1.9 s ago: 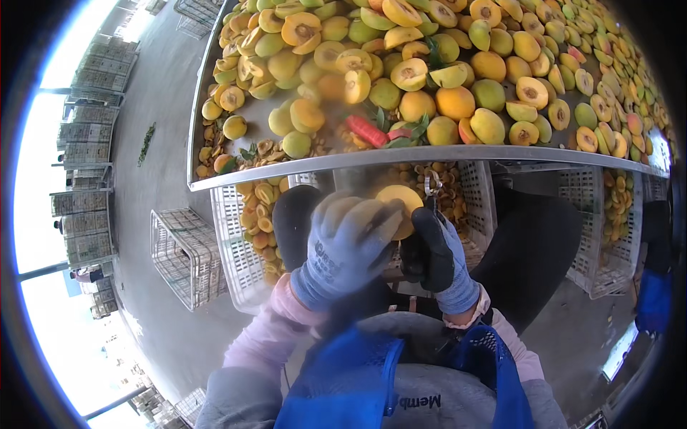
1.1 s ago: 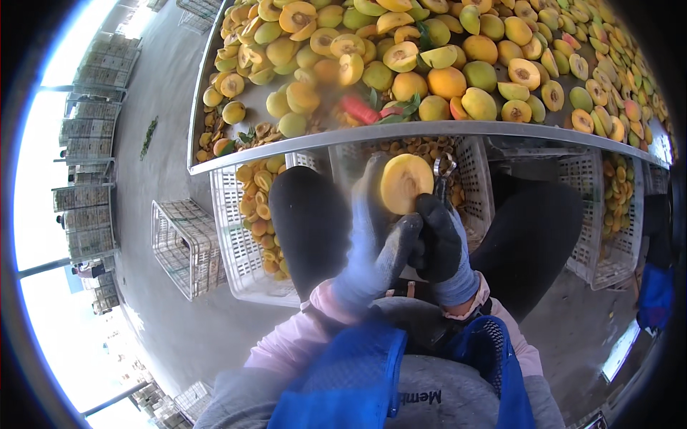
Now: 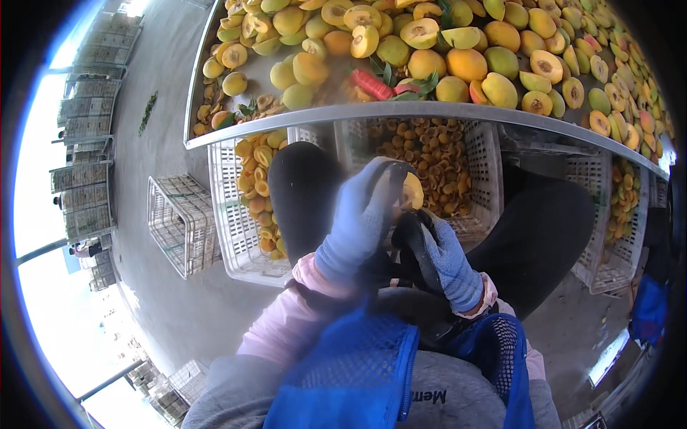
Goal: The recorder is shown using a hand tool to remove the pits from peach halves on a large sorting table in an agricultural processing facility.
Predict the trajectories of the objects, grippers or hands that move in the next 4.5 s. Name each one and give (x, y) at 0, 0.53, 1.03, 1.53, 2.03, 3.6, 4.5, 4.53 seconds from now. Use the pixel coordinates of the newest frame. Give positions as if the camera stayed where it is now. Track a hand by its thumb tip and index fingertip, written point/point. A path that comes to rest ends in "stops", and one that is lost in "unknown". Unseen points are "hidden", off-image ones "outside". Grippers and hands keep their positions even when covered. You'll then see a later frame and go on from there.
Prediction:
metal pitting tool with black handle: (408, 214) (406, 215) (397, 228) (441, 214) (411, 206) (416, 178) (410, 191) (410, 193)
yellow peach half: (408, 192) (405, 188) (398, 192) (375, 193) hidden hidden hidden hidden
green-yellow peach half: (297, 97) (297, 97) (297, 97) (297, 97) (297, 97) (266, 84) (407, 167) (407, 168)
left hand: (400, 176)/(408, 172) (407, 188)/(413, 174) (405, 188)/(407, 175) (379, 190)/(377, 176) (285, 116)/(261, 111) (274, 95)/(266, 73) (390, 156)/(388, 137) (391, 158)/(388, 138)
right hand: (409, 223)/(400, 215) (414, 217)/(394, 239) (413, 213)/(400, 245) (445, 204)/(435, 235) (421, 203)/(408, 229) (415, 181)/(409, 200) (409, 209)/(407, 188) (409, 210)/(407, 189)

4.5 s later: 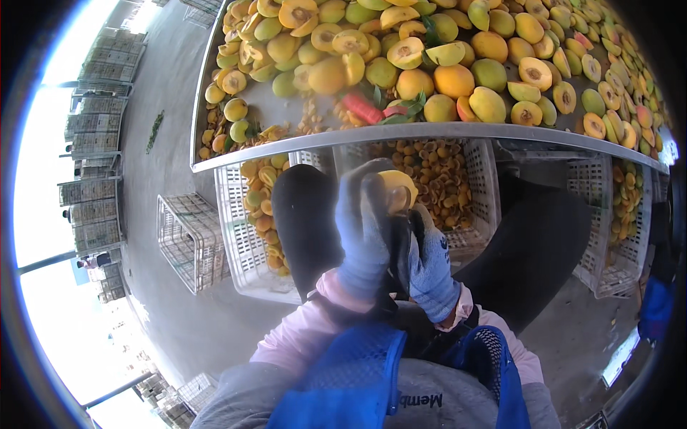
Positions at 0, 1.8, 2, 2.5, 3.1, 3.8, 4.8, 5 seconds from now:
metal pitting tool with black handle: (401, 212) (415, 195) (422, 186) (389, 217) (391, 225) (401, 212) (387, 218) (390, 220)
large orange peach half: (327, 76) (326, 78) (343, 134) (378, 197) (385, 199) (389, 198) (381, 201) (383, 201)
left hand: (380, 181)/(378, 162) (341, 91)/(312, 70) (338, 149)/(334, 101) (354, 183)/(373, 164) (383, 193)/(387, 174) (369, 210)/(375, 172) (370, 196)/(377, 181) (372, 197)/(375, 178)
right hand: (401, 229)/(400, 209) (423, 200)/(405, 225) (421, 198)/(402, 213) (388, 233)/(389, 216) (396, 242)/(391, 223) (410, 220)/(391, 235) (394, 237)/(395, 225) (393, 235)/(397, 222)

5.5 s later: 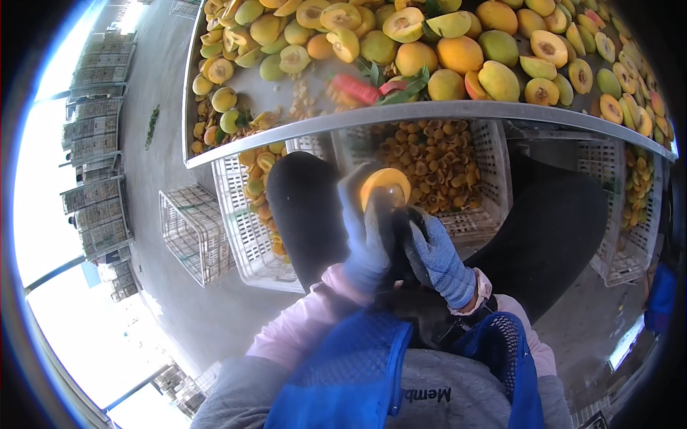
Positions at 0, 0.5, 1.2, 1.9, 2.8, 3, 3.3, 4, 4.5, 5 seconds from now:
metal pitting tool with black handle: (398, 206) (402, 206) (404, 208) (406, 209) hidden hidden hidden (393, 235) (397, 240) (407, 228)
large orange peach half: (385, 190) (386, 187) (386, 187) (397, 193) (403, 194) (405, 188) (395, 189) (395, 191) (395, 193) (407, 194)
left hand: (389, 195)/(381, 171) (377, 194)/(368, 162) (395, 199)/(370, 165) (401, 191)/(394, 160) (400, 180)/(411, 168) (408, 183)/(416, 164) (410, 196)/(413, 168) (404, 197)/(416, 171) (408, 197)/(415, 176) (416, 190)/(425, 183)
right hand: (399, 232)/(398, 207) (398, 233)/(399, 209) (407, 225)/(394, 211) (402, 229)/(396, 216) (404, 226)/(388, 228) (410, 221)/(397, 232) (411, 215)/(392, 242) (409, 214)/(391, 242) (405, 216)/(393, 247) (420, 216)/(400, 237)

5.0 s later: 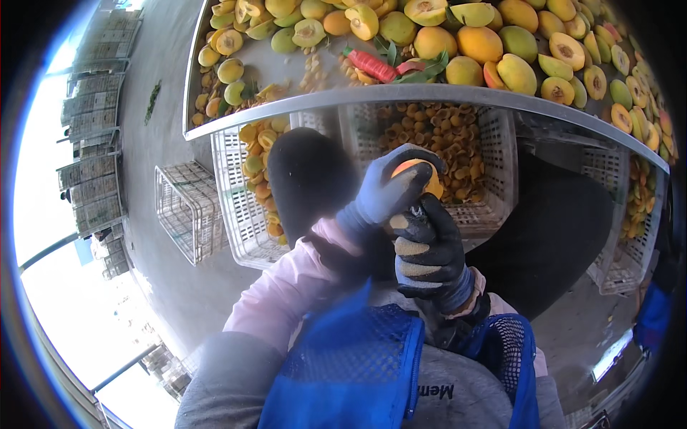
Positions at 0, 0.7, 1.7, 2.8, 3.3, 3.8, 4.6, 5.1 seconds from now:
metal pitting tool with black handle: (416, 212) (425, 200) (453, 161) (452, 156) (402, 180) (418, 196) (422, 220) (424, 204)
large orange peach half: (419, 178) (382, 185) (323, 196) hidden hidden hidden hidden hidden
small green-yellow peach half: (308, 32) (308, 32) (308, 32) (326, 61) (406, 155) (422, 170) (426, 187) (279, 169)
left hand: (429, 174)/(438, 168) (382, 174)/(386, 166) (302, 192)/(305, 162) (335, 66)/(318, 56) (380, 133)/(404, 127) (403, 155)/(411, 143) (429, 170)/(440, 168) (274, 148)/(286, 137)
right hand: (430, 202)/(409, 221) (431, 198)/(415, 236) (426, 182)/(424, 172) (434, 171)/(428, 174) (408, 201)/(406, 182) (414, 208)/(416, 187) (431, 200)/(415, 239) (435, 192)/(427, 216)

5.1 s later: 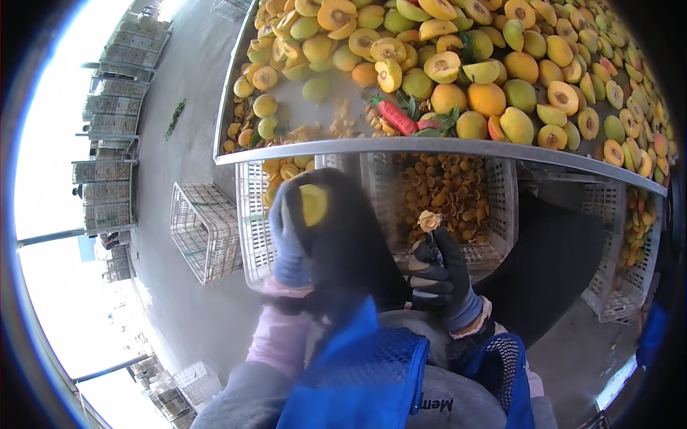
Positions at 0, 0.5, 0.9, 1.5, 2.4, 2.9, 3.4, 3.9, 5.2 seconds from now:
metal pitting tool with black handle: (433, 241) (438, 217) (444, 184) (425, 219) (428, 236) (434, 231) (435, 233) (430, 255) (413, 227)
green-skinned peach half: (316, 89) (313, 87) (394, 156) (418, 203) (430, 216) (438, 215) (439, 217) (438, 231) (351, 218)
peach pit: (429, 221) (437, 204) (425, 173) hidden hidden hidden hidden hidden hidden
peach pit with yellow flesh: hidden hidden (389, 166) (414, 202) (427, 218) (436, 218) hidden hidden (414, 212)
left hand: (308, 185)/(317, 176) (329, 95)/(309, 81) (399, 175)/(397, 144) (400, 206)/(413, 173) (413, 199)/(420, 184) (421, 202)/(430, 188) (440, 197)/(445, 202) (441, 215)/(451, 213) (363, 219)/(352, 190)
right hand: (443, 231)/(435, 251) (443, 216)/(425, 236) (444, 196)/(417, 217) (424, 238)/(424, 225) (423, 257)/(427, 230) (427, 253)/(430, 229) (436, 239)/(420, 250) (438, 245)/(428, 272) (396, 249)/(392, 230)

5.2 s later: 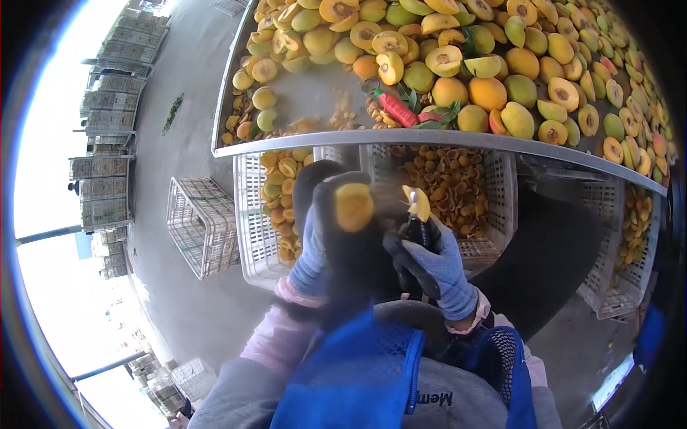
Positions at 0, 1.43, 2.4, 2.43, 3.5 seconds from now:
metal pitting tool with black handle: (415, 217) (475, 205) (455, 200) (453, 205) (431, 229)
yellow peach half: (390, 68) (406, 87) (406, 206) (404, 204) (432, 208)
peach pit with yellow flesh: (416, 202) (476, 186) hidden hidden hidden
left hand: (364, 209)/(353, 179) (417, 102)/(406, 87) (393, 193)/(405, 190) (387, 192)/(399, 187) (433, 199)/(435, 190)
right hand: (398, 238)/(393, 220) (470, 219)/(445, 227) (431, 218)/(429, 211) (435, 220)/(433, 214) (437, 237)/(413, 259)

